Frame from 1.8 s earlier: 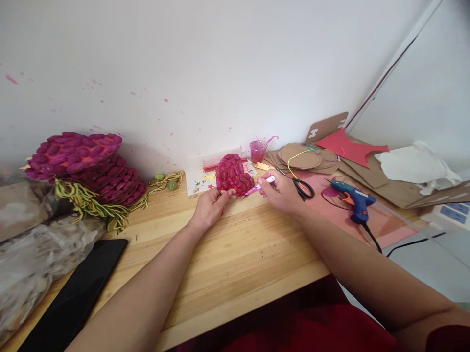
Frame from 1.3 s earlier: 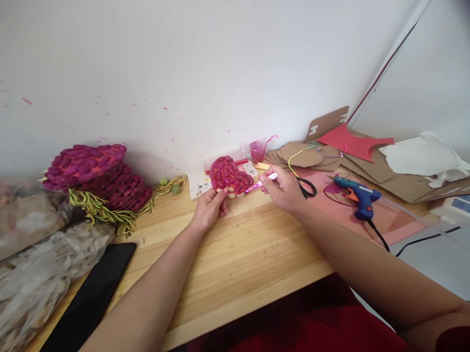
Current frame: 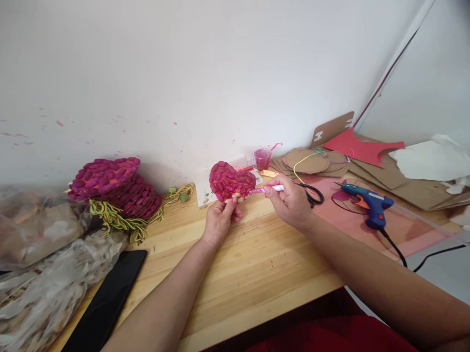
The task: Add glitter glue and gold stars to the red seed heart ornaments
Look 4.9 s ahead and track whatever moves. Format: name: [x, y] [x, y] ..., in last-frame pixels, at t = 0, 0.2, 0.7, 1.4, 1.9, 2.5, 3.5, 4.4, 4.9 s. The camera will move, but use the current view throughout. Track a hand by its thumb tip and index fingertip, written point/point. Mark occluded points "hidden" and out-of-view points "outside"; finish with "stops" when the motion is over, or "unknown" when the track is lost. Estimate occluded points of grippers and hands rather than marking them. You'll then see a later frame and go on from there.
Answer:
right hand: [266, 188]/[267, 190] [265, 189]/[266, 191] [268, 183]/[271, 185] [268, 184]/[271, 186] [267, 186]/[269, 188] [265, 190]/[265, 192] [262, 193]/[261, 194] [260, 195]/[259, 194] [265, 190]/[263, 189]

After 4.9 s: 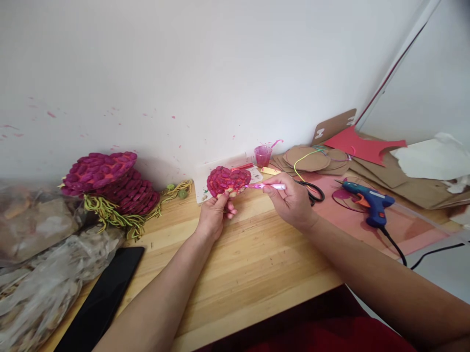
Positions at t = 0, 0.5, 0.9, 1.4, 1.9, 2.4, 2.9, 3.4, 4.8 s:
pink and white glue brush: [267, 186] [263, 188] [266, 184] [272, 179] [270, 140] [267, 145] [267, 146] [276, 143] [255, 189]
right hand: [265, 186]/[263, 186] [263, 188]/[261, 188] [266, 184]/[264, 185] [272, 175]/[273, 179] [263, 136]/[268, 139] [264, 143]/[266, 144] [260, 145]/[264, 148] [280, 131]/[276, 142] [255, 189]/[253, 188]

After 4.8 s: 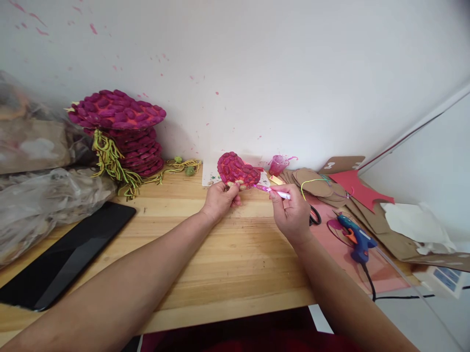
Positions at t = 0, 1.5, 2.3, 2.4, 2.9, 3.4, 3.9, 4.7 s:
right hand: [273, 192]/[271, 190] [274, 192]/[274, 188] [280, 187]/[280, 186] [279, 187]/[278, 186] [282, 186]/[281, 185] stops

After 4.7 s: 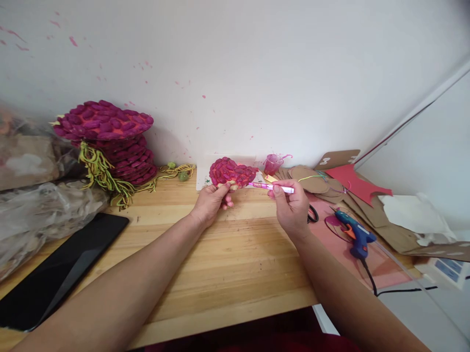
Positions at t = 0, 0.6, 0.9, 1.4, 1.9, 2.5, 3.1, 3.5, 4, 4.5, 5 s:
pink and white glue brush: [273, 188] [274, 188] [272, 188] [269, 190] [265, 191] [267, 192] [266, 193] [263, 193] [267, 191] [264, 193] [258, 195]
right hand: [275, 186]/[275, 184] [275, 185]/[275, 184] [274, 188]/[274, 186] [271, 190]/[270, 187] [266, 194]/[265, 190] [267, 193]/[267, 189] [266, 194]/[265, 190] [265, 195]/[264, 191] [267, 193]/[266, 189] [263, 194]/[262, 192] [259, 197]/[257, 195]

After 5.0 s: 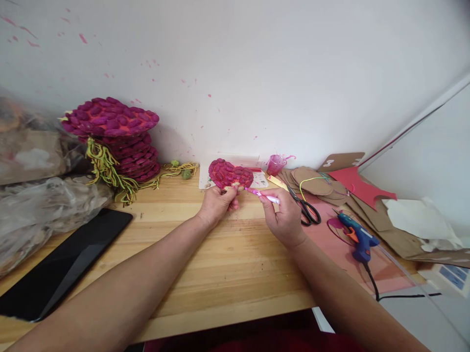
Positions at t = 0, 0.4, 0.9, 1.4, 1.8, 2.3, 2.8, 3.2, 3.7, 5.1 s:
pink and white glue brush: [262, 196] [260, 196] [262, 196] [264, 196] [265, 196] [266, 196] [267, 195] [264, 197] [263, 195] [281, 159]
right hand: [263, 197]/[261, 195] [262, 199]/[260, 196] [263, 198]/[262, 198] [264, 197]/[264, 196] [265, 197]/[264, 196] [265, 197]/[264, 195] [266, 197]/[265, 195] [264, 197]/[263, 197] [265, 197]/[264, 197] [278, 159]/[281, 160]

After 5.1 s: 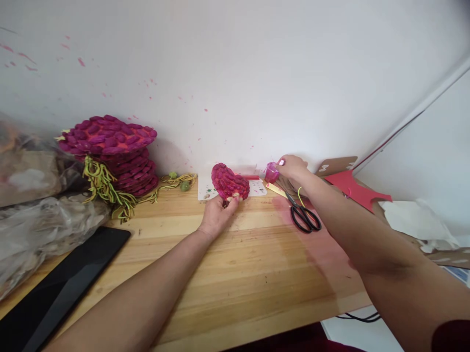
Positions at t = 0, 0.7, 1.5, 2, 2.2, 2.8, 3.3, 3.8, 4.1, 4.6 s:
red seed heart ornament: [229, 183] [228, 181] [228, 178] [229, 180] [232, 179] [234, 181] [235, 182] [243, 186] stops
pink and white glue brush: [278, 166] [285, 160] [257, 200] [262, 200] [261, 203] stops
left hand: [238, 197]/[231, 208] [238, 195]/[233, 206] [237, 193]/[233, 210] [235, 196]/[238, 214] [237, 196]/[238, 214] [239, 199]/[236, 213] [240, 199]/[237, 213] [242, 205]/[234, 217] stops
right hand: [275, 166]/[277, 167] [280, 160]/[281, 162] [260, 198]/[257, 197] [264, 200]/[261, 199] [262, 203]/[260, 201] [264, 203]/[261, 202] stops

